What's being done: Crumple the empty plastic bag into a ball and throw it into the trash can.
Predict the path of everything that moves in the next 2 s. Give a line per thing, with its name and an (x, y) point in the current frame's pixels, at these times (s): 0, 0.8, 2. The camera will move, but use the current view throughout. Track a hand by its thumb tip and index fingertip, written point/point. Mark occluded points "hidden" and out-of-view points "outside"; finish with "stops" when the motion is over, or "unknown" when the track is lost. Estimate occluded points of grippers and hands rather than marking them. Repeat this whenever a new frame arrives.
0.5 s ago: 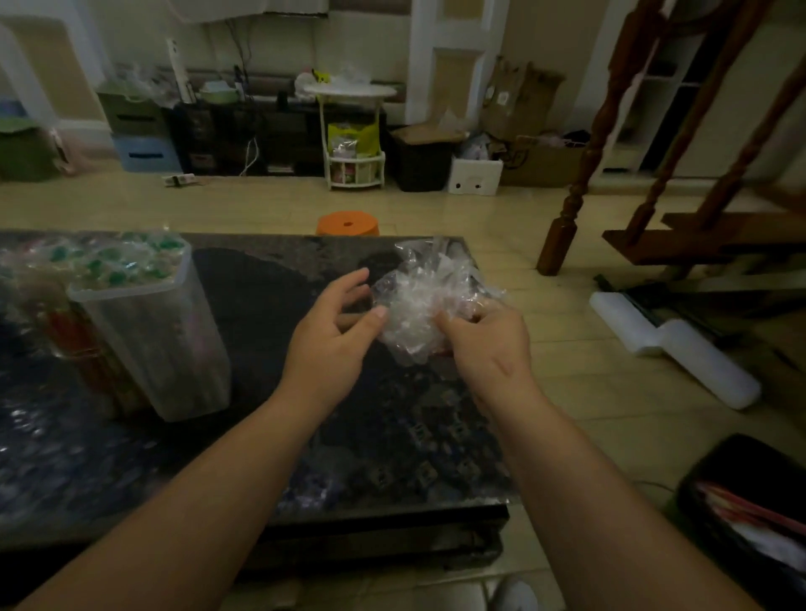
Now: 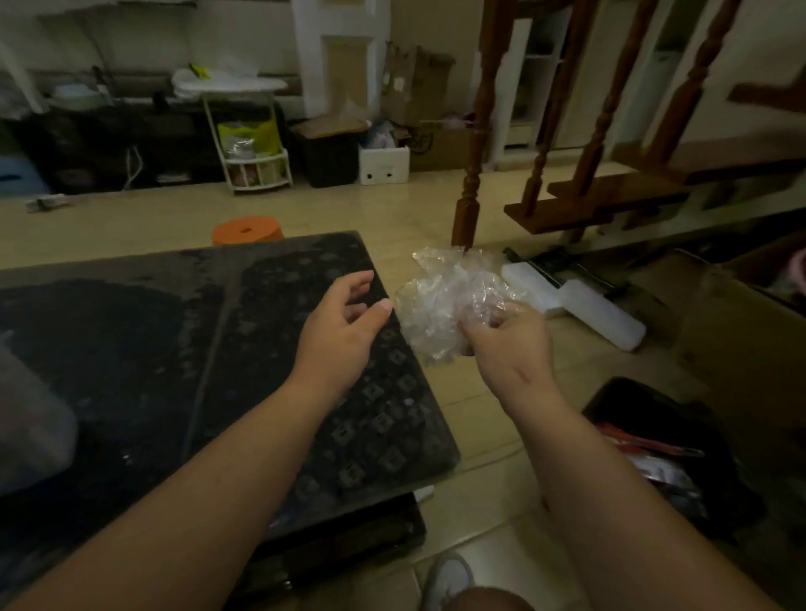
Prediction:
crumpled clear plastic bag: (453, 302) (674, 360) (645, 427)
left hand: (384, 298)/(371, 267) (605, 331)/(591, 310) (641, 377)/(622, 352)
right hand: (459, 305)/(459, 329) (681, 371)/(712, 356) (685, 428)/(699, 409)

